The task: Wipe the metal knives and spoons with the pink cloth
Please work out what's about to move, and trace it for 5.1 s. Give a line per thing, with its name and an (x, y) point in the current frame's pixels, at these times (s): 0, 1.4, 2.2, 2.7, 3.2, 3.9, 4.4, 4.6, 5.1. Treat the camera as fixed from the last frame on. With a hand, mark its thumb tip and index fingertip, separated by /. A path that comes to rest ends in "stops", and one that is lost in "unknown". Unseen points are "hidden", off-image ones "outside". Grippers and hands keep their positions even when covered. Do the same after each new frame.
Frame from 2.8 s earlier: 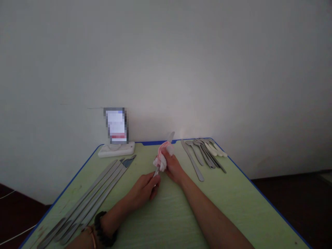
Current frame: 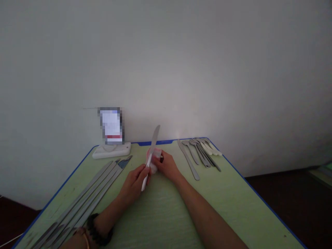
metal table knife: (150, 156) (159, 160) (168, 164) (177, 157) (178, 158) (182, 158) stops
left hand: (150, 166)/(149, 178) (152, 168)/(152, 172) (151, 177)/(156, 169) (149, 174)/(150, 162) (149, 174)/(150, 163) (149, 175)/(149, 163) (149, 175)/(149, 163) (149, 174)/(149, 164) (147, 175)/(151, 166)
right hand: (151, 157)/(152, 154) (159, 150)/(158, 153) (163, 158)/(162, 155) (179, 154)/(177, 152) (181, 154)/(179, 153) (185, 153)/(183, 152) (185, 154)/(184, 152) (182, 153)/(184, 152) (163, 150)/(162, 146)

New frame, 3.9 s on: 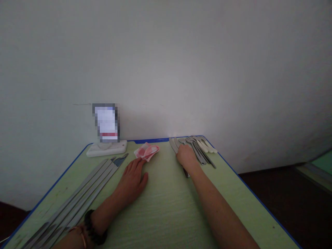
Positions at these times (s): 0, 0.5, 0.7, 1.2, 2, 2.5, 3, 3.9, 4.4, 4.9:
pink and white cloth: (147, 151) (147, 151) (147, 151) (147, 151) (145, 155) (156, 147) (166, 145) (151, 151) (152, 149) (143, 157)
metal table knife: (96, 192) (96, 192) (96, 192) (96, 192) (114, 189) (130, 178) (131, 165) (142, 156) (144, 156) (145, 158)
left hand: (145, 172)/(146, 161) (145, 172)/(145, 161) (145, 172)/(145, 161) (143, 172)/(147, 163) (140, 197)/(137, 173) (117, 189)/(125, 189) (133, 167)/(134, 167) (142, 168)/(142, 166) (142, 168)/(144, 171) (142, 171)/(143, 177)
right hand: (181, 151)/(179, 150) (181, 151)/(181, 150) (179, 151)/(180, 150) (160, 148)/(158, 143) (154, 158)/(151, 154) (158, 153)/(157, 147) (163, 144)/(162, 144) (152, 151)/(151, 147) (161, 143)/(154, 144) (146, 157)/(144, 157)

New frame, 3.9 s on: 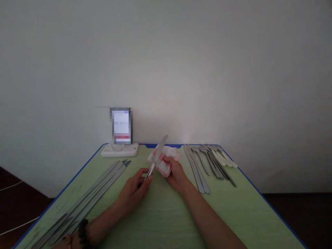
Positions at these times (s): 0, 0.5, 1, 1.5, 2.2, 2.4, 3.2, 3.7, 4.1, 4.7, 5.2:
pink and white cloth: (164, 160) (165, 157) (156, 166) (171, 157) (154, 167) (154, 166) (156, 165) (155, 164) (156, 160) (158, 157) (154, 164)
metal table knife: (154, 164) (156, 163) (157, 166) (166, 167) (158, 158) (159, 159) (162, 160) (158, 160) (155, 160) (154, 155) (159, 159)
left hand: (152, 176)/(153, 174) (152, 176)/(154, 179) (152, 179)/(152, 186) (156, 186)/(156, 193) (155, 181)/(151, 194) (155, 181)/(154, 190) (155, 177)/(150, 192) (154, 176)/(154, 186) (152, 173)/(153, 181) (150, 170)/(151, 177) (156, 179)/(153, 193)
right hand: (163, 158)/(163, 154) (174, 151)/(166, 151) (158, 165)/(156, 164) (171, 152)/(168, 150) (152, 168)/(152, 172) (152, 165)/(151, 171) (160, 157)/(155, 169) (160, 158)/(156, 164) (156, 164)/(154, 162) (165, 154)/(159, 157) (154, 168)/(154, 171)

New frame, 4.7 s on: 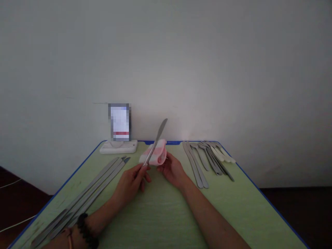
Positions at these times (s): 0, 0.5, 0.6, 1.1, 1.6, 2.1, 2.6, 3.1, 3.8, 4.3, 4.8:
pink and white cloth: (156, 154) (153, 160) (152, 159) (153, 160) (152, 160) (152, 161) (153, 159) (155, 158) (152, 160) (170, 151) (156, 159)
metal table knife: (152, 151) (157, 155) (158, 154) (159, 154) (158, 154) (159, 154) (159, 154) (158, 160) (149, 174) (155, 172) (154, 165)
left hand: (148, 166)/(150, 172) (154, 175)/(152, 188) (153, 176)/(151, 189) (155, 174)/(153, 188) (155, 174)/(151, 191) (155, 174)/(151, 190) (156, 174)/(150, 191) (156, 180)/(151, 192) (152, 173)/(152, 185) (149, 170)/(152, 186) (152, 171)/(148, 183)
right hand: (163, 150)/(158, 153) (153, 164)/(152, 167) (152, 165)/(152, 168) (150, 166)/(150, 168) (151, 163)/(151, 169) (151, 167)/(150, 171) (151, 162)/(150, 167) (156, 156)/(153, 162) (151, 161)/(148, 169) (172, 144)/(167, 150) (155, 161)/(152, 167)

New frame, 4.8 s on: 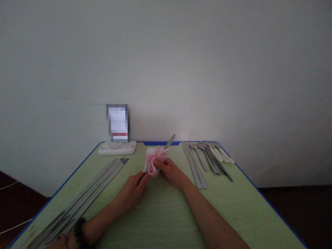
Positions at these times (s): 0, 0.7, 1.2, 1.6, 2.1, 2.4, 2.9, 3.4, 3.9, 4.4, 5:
pink and white cloth: (155, 160) (157, 161) (161, 158) (164, 155) (160, 158) (161, 155) (159, 155) (159, 156) (175, 149) (153, 159) (167, 152)
metal table knife: (153, 167) (156, 168) (155, 168) (157, 169) (156, 167) (154, 166) (155, 169) (156, 167) (160, 172) (153, 165) (158, 170)
left hand: (151, 173)/(147, 185) (154, 183)/(147, 192) (152, 181)/(146, 195) (153, 184)/(149, 195) (153, 177)/(145, 200) (152, 176)/(148, 193) (154, 182)/(148, 194) (152, 177)/(147, 192) (154, 184)/(148, 197) (152, 176)/(148, 191) (154, 180)/(148, 195)

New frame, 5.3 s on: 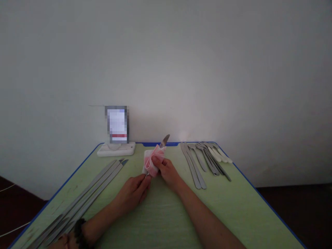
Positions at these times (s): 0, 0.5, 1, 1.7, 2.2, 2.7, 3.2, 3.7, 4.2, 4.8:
pink and white cloth: (153, 160) (166, 152) (155, 158) (171, 151) (170, 151) (169, 151) (155, 159) (161, 155) (162, 153) (164, 152)
metal table knife: (152, 166) (153, 172) (152, 167) (159, 171) (159, 171) (158, 171) (153, 169) stops
left hand: (152, 175)/(147, 189) (147, 172)/(151, 189) (149, 173)/(145, 184) (152, 179)/(147, 194) (152, 180)/(147, 196) (152, 181)/(147, 196) (150, 176)/(149, 192) (152, 177)/(149, 195) (152, 177)/(149, 193) (151, 175)/(148, 192)
right hand: (152, 157)/(152, 168) (169, 146)/(163, 150) (157, 153)/(154, 161) (171, 145)/(169, 147) (168, 146)/(167, 149) (168, 147)/(168, 150) (154, 157)/(155, 168) (161, 150)/(157, 158) stops

